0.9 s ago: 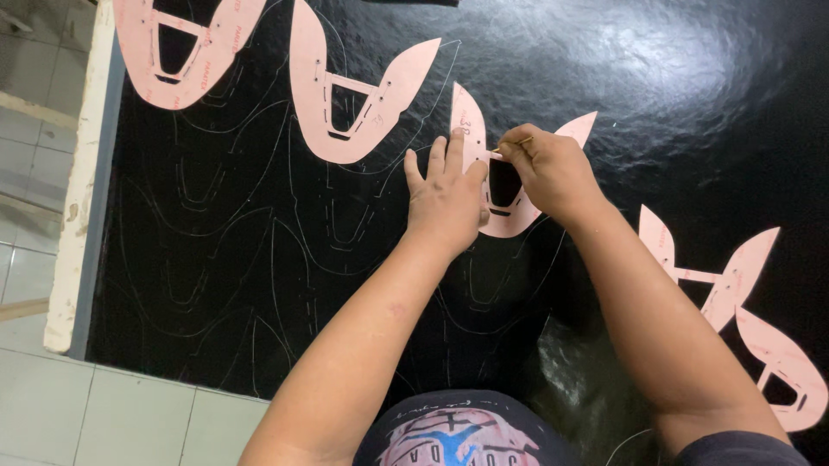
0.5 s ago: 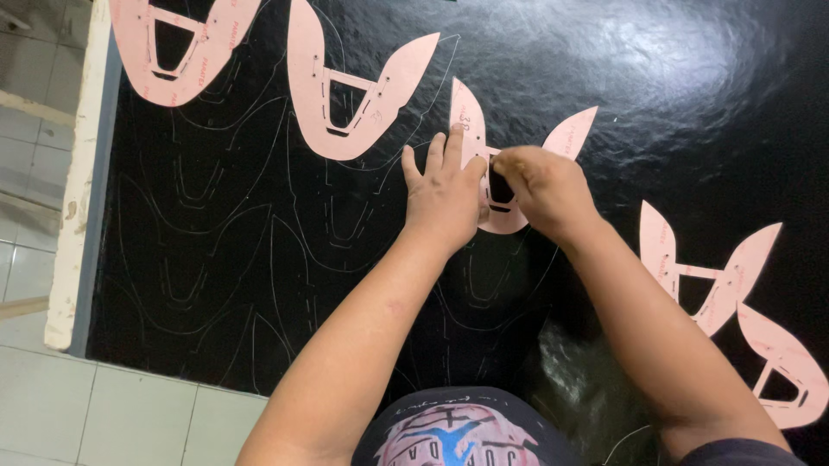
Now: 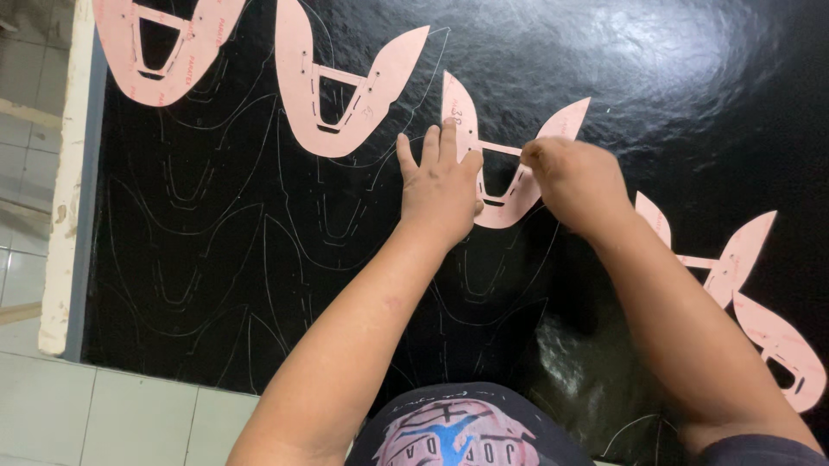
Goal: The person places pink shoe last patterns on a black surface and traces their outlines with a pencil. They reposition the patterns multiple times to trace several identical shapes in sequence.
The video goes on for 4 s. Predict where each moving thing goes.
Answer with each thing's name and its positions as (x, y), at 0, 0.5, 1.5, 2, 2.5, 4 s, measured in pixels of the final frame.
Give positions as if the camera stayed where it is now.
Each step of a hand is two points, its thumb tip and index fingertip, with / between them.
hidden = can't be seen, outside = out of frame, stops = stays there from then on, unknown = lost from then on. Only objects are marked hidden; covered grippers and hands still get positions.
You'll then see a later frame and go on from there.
thin tracing pencil: (528, 157) (553, 139) (600, 91) (592, 107) (541, 201) hidden
left hand: (474, 204)/(473, 159) (474, 186)/(507, 152) (469, 186)/(507, 151) (473, 186)/(507, 152) (469, 182)/(497, 141) (499, 209)/(496, 184)
right hand: (533, 157)/(527, 159) (544, 136)/(544, 138) (602, 85)/(600, 90) (593, 102)/(597, 105) (538, 208)/(540, 198) (465, 186)/(462, 175)

